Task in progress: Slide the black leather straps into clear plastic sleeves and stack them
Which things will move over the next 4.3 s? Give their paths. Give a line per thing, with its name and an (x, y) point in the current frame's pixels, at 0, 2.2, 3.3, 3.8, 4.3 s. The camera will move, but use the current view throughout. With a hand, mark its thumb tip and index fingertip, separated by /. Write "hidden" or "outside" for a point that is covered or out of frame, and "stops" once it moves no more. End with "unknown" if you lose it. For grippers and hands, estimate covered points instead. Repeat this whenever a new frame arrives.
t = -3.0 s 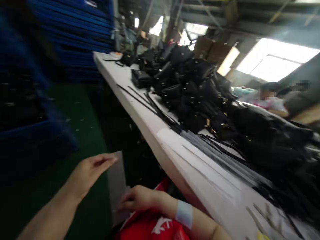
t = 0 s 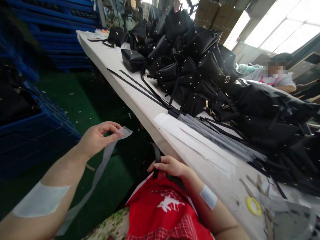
clear plastic sleeve: (98, 177) hidden (186, 144) (227, 139) (221, 135)
black leather strap: (158, 160) (172, 130) (187, 142) (227, 139) (220, 136)
right hand: (155, 166)/(150, 170) (192, 106)/(171, 107) (241, 130)/(222, 135) (306, 170)/(301, 170) (274, 194)/(266, 191)

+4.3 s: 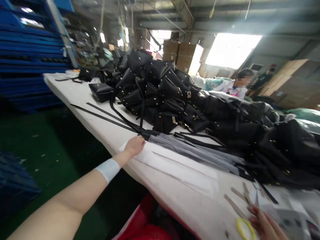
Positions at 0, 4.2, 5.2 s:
black leather strap: hidden (90, 119) (85, 196)
right hand: (258, 209)/(252, 206) (100, 117)/(106, 125) (103, 166)/(111, 168)

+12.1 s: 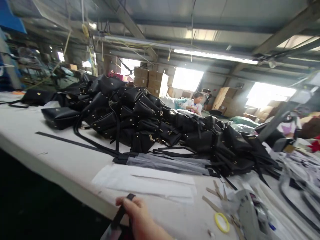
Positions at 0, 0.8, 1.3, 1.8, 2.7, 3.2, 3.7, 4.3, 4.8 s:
clear plastic sleeve: hidden hidden (91, 230) (93, 223) outside (160, 187) (180, 150) (163, 159) hidden
black leather strap: (120, 215) (97, 210) (106, 200) (101, 204) (115, 210) (160, 187) (180, 151) (163, 159) hidden
right hand: (125, 200)/(117, 203) (77, 209)/(70, 213) (109, 167)/(97, 174) (104, 177)/(97, 182) (122, 184)/(122, 181) (229, 158)/(225, 159) (231, 151)/(226, 150) (215, 175)/(214, 173) (209, 185)/(208, 185)

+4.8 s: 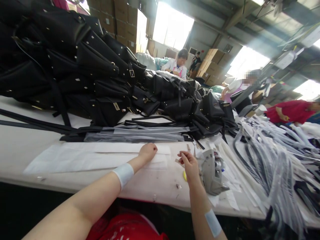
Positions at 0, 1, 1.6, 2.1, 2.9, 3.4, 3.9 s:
left hand: (158, 152)/(156, 151) (164, 145)/(164, 147) (166, 148)/(159, 152) (158, 138)/(157, 141) unknown
right hand: (182, 154)/(181, 153) (170, 150)/(169, 151) (167, 149)/(166, 152) (171, 149)/(172, 148) (77, 157)/(80, 154) unknown

